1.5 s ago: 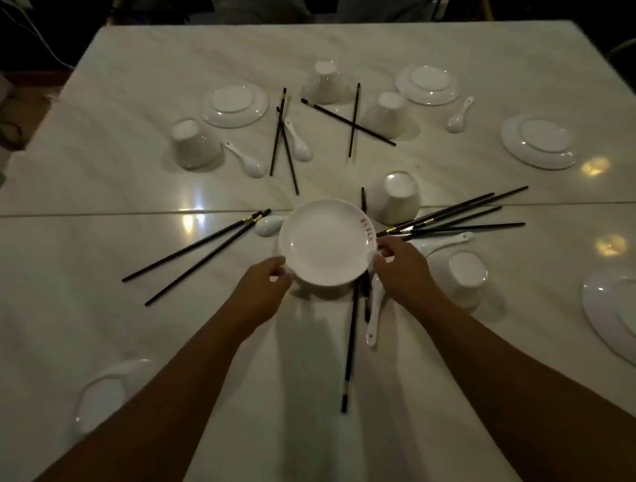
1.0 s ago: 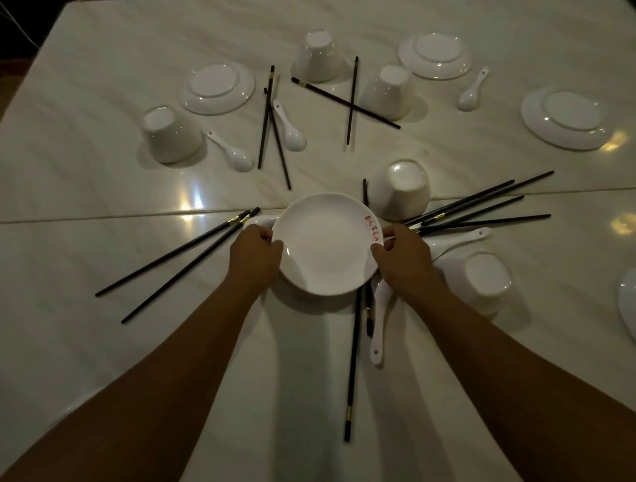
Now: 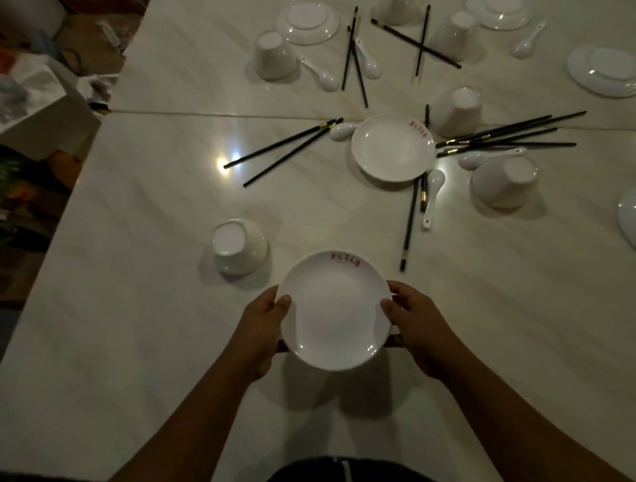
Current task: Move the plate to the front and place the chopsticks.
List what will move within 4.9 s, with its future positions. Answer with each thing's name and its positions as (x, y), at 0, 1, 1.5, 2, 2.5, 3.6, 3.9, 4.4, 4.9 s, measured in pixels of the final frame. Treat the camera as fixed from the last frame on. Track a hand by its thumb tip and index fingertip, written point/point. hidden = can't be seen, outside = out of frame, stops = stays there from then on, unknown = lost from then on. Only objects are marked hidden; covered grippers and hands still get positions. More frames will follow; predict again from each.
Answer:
pair of black chopsticks: (285, 149) (285, 149) (285, 149) (285, 149) (295, 149) (350, 198) (355, 269) (324, 335) (322, 333)
left hand: (285, 295)/(296, 286) (281, 301)/(276, 295) (331, 246)/(331, 239) (283, 170)/(276, 143) (279, 160)/(272, 160) (298, 197)/(290, 168) (333, 319)/(338, 314) (319, 378)/(320, 382) (313, 382)/(314, 384)
right hand: (382, 299)/(374, 283) (374, 290)/(378, 282) (397, 228)/(410, 237) (340, 207)/(341, 192) (338, 208)/(339, 191) (349, 230)/(340, 236) (337, 285)/(322, 291) (319, 335)/(311, 340) (322, 337)/(326, 341)

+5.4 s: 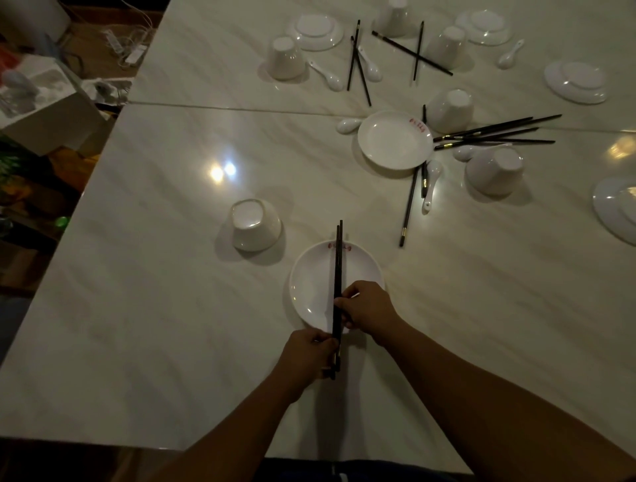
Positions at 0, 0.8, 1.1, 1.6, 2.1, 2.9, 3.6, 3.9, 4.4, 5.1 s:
white ceramic spoon: (431, 184) (431, 184) (431, 184) (431, 184) (431, 184) (431, 184) (431, 184) (431, 184) (435, 176) (373, 185)
left hand: (334, 341)/(339, 345) (337, 336)/(339, 345) (314, 313)/(311, 330) (268, 234)/(259, 202) (267, 227)/(257, 188) (222, 221)/(238, 223) (245, 196)/(247, 190) (318, 195)/(317, 190) (341, 196)/(339, 185) (309, 197)/(311, 191)
right hand: (337, 300)/(343, 301) (338, 303)/(342, 306) (339, 285)/(348, 289) (287, 235)/(292, 223) (284, 228)/(288, 218) (279, 205)/(272, 218) (316, 190)/(318, 190) (377, 204)/(378, 201) (432, 195)/(439, 198) (391, 194)/(375, 200)

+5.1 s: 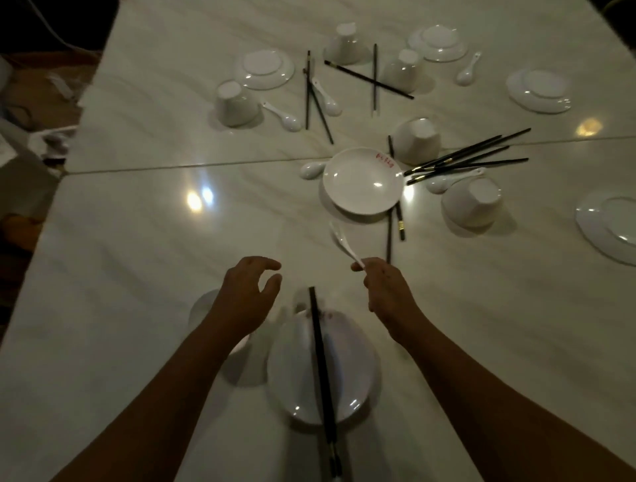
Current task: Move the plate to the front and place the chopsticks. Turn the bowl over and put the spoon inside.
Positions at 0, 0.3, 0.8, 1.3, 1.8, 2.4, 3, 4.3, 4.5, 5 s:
white plate with red lettering: (364, 181) (364, 181) (364, 181) (364, 181) (364, 181) (364, 181) (364, 181) (370, 179) (433, 195) outside
white ceramic spoon: (347, 246) (249, 298) (236, 326) (221, 335) (217, 341) stops
left hand: (277, 275)/(279, 264) (175, 334)/(171, 320) (180, 356)/(181, 347) (177, 361)/(180, 346) (182, 367)/(184, 356) (200, 303)/(205, 286) (408, 304)/(403, 292) (357, 210)/(346, 201) (412, 232)/(406, 227) (602, 336)/(600, 330)
right hand: (367, 259)/(351, 267) (274, 316)/(262, 317) (249, 336)/(245, 323) (219, 363)/(226, 343) (195, 373)/(202, 347) (279, 337)/(281, 319) (457, 299)/(447, 291) (433, 218)/(428, 200) (488, 211)/(474, 201) outside

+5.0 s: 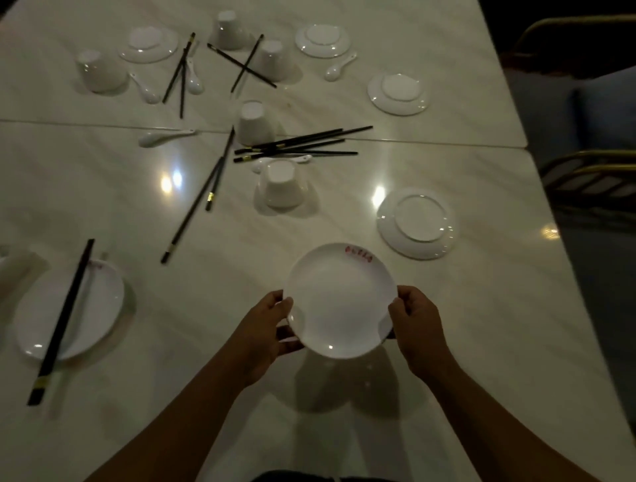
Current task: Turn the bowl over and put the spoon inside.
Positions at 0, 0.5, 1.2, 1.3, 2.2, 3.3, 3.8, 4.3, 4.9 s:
white plate with red lettering: (340, 300) (416, 334) (408, 322) stops
pair of black chopsticks: (204, 196) (204, 196) (204, 196) (204, 196) (204, 196) (194, 199) (216, 222) (374, 296) (417, 342)
left hand: (290, 301)/(302, 298) (377, 334)/(380, 333) (367, 322)/(369, 318) (366, 321)/(367, 317) (212, 234)/(211, 223) (189, 202)/(193, 202) (214, 219)/(224, 217) (327, 333)/(337, 332) (406, 394)/(411, 396)
right hand: (392, 301)/(385, 296) (466, 318)/(452, 316) (456, 303)/(441, 303) (455, 303)/(442, 298) (269, 253)/(268, 247) (235, 235)/(241, 235) (227, 272)/(220, 274) (399, 339)/(393, 341) (429, 367)/(432, 363)

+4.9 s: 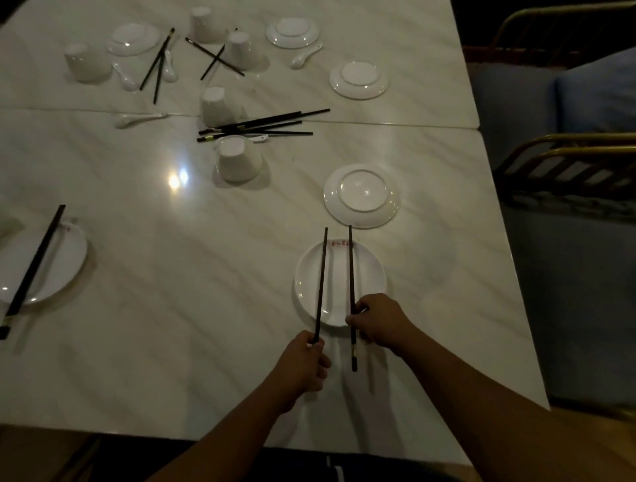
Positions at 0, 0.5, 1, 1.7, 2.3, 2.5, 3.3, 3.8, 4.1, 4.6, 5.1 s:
small white bowl: (237, 159) (237, 159) (237, 159) (237, 159) (237, 159) (237, 159) (232, 159) (245, 180) (260, 216) (269, 233) (265, 238)
left hand: (320, 340)/(326, 343) (331, 335)/(338, 335) (334, 332)/(338, 334) (337, 330)/(338, 335) (248, 264)/(247, 265) (224, 243)/(222, 235) (209, 215)/(207, 195) (210, 192)/(219, 194) (228, 192)/(244, 194) (246, 213)/(256, 224) (245, 220)/(253, 228)
right hand: (348, 319)/(354, 317) (341, 309)/(348, 307) (335, 304)/(341, 305) (342, 303)/(347, 306) (286, 237)/(291, 230) (256, 209)/(266, 195) (213, 176)/(222, 139) (244, 145)/(246, 174) (283, 189)/(258, 208) (282, 209)/(278, 215) (278, 212)/(273, 221)

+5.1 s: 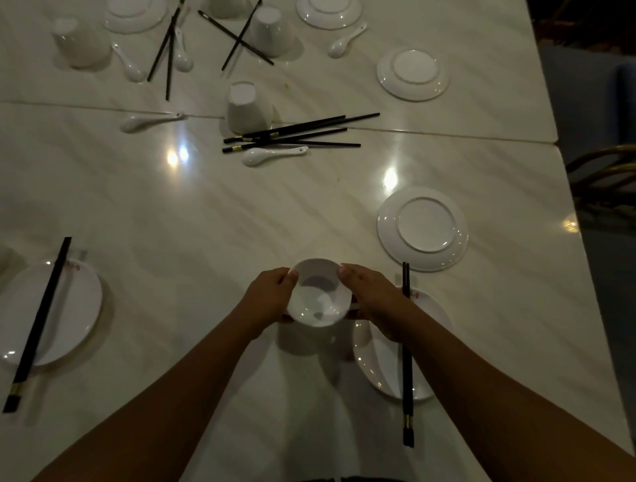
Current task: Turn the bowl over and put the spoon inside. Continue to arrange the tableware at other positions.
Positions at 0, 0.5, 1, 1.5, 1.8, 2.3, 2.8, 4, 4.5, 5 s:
white ceramic spoon: (272, 155) (272, 155) (266, 159) (298, 186) (324, 223) (325, 315) (322, 318) (316, 310) stops
left hand: (295, 269)/(301, 276) (259, 225)/(256, 219) (252, 210)/(242, 182) (251, 225)/(239, 195) (257, 260)/(252, 235) (262, 303)/(267, 297) (267, 311)/(270, 303) (317, 322)/(317, 294) (514, 423)/(497, 386) (531, 440)/(508, 403)
right hand: (338, 265)/(327, 271) (308, 197)/(309, 193) (279, 158)/(271, 141) (296, 193)/(298, 191) (330, 235)/(322, 240) (326, 319)/(326, 328) (317, 319)/(320, 321) (357, 339)/(368, 311) (536, 430)/(524, 394) (560, 404)/(541, 371)

